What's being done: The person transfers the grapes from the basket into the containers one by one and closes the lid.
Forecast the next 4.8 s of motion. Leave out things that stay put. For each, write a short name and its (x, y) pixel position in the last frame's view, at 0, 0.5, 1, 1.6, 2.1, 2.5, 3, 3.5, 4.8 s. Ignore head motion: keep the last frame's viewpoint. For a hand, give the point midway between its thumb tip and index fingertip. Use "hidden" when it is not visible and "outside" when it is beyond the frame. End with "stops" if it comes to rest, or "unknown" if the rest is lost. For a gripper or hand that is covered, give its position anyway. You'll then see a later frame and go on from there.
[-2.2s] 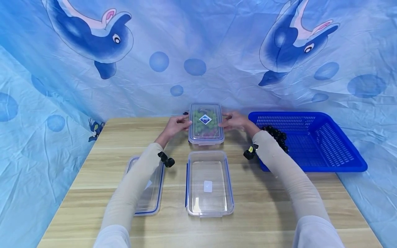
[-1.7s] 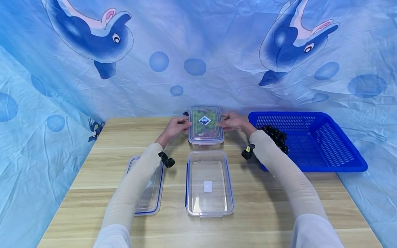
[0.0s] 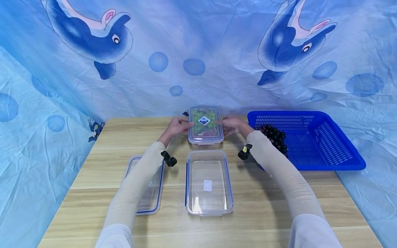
right hand: (214, 121) (215, 122) (216, 121) (216, 121) (216, 120) (216, 120) (215, 121) (215, 121) (222, 115)

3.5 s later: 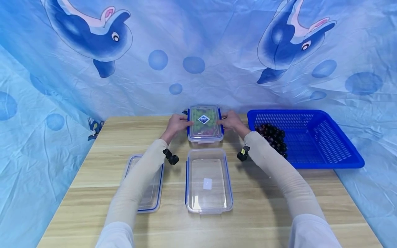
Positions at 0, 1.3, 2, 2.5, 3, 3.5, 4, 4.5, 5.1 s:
left hand: (189, 122) (185, 122) (187, 183) (189, 198) stops
right hand: (215, 119) (222, 114) (232, 124) (237, 129) (255, 123) (274, 122) (279, 129) (276, 134) (274, 138)

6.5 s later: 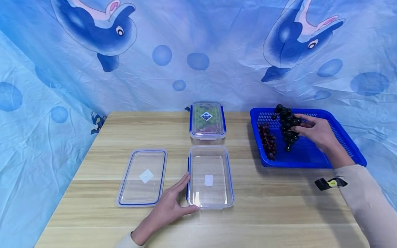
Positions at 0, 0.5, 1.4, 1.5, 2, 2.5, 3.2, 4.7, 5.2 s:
bunch of black grapes: (288, 125) (263, 133) (222, 162) (221, 164) (216, 169) (214, 172) (201, 175) stops
right hand: (293, 121) (267, 128) (223, 156) (221, 158) (216, 162) (211, 166) (201, 171) (260, 133) (276, 121)

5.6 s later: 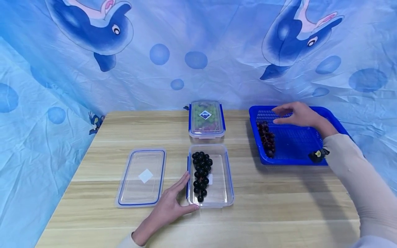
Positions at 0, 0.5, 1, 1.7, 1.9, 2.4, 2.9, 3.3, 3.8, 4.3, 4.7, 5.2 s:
bunch of dark red grapes: (267, 139) (267, 139) (267, 139) (267, 140) (267, 140) (267, 140) (267, 135) (268, 128) (272, 121) (278, 114) (273, 116) (246, 142)
right hand: (272, 117) (265, 124) (261, 129) (262, 129) (263, 128) (263, 128) (268, 121) (274, 117) (282, 111) (289, 103) (284, 103) (255, 127)

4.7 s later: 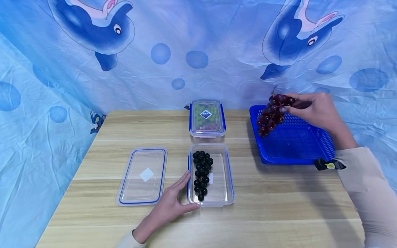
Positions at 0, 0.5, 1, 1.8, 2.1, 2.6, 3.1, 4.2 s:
bunch of dark red grapes: (273, 114) (245, 139) (224, 170) (219, 172) (219, 172) (219, 174) stops
right hand: (284, 102) (255, 126) (228, 160) (217, 155) (216, 156) (213, 157) (216, 154) (198, 151)

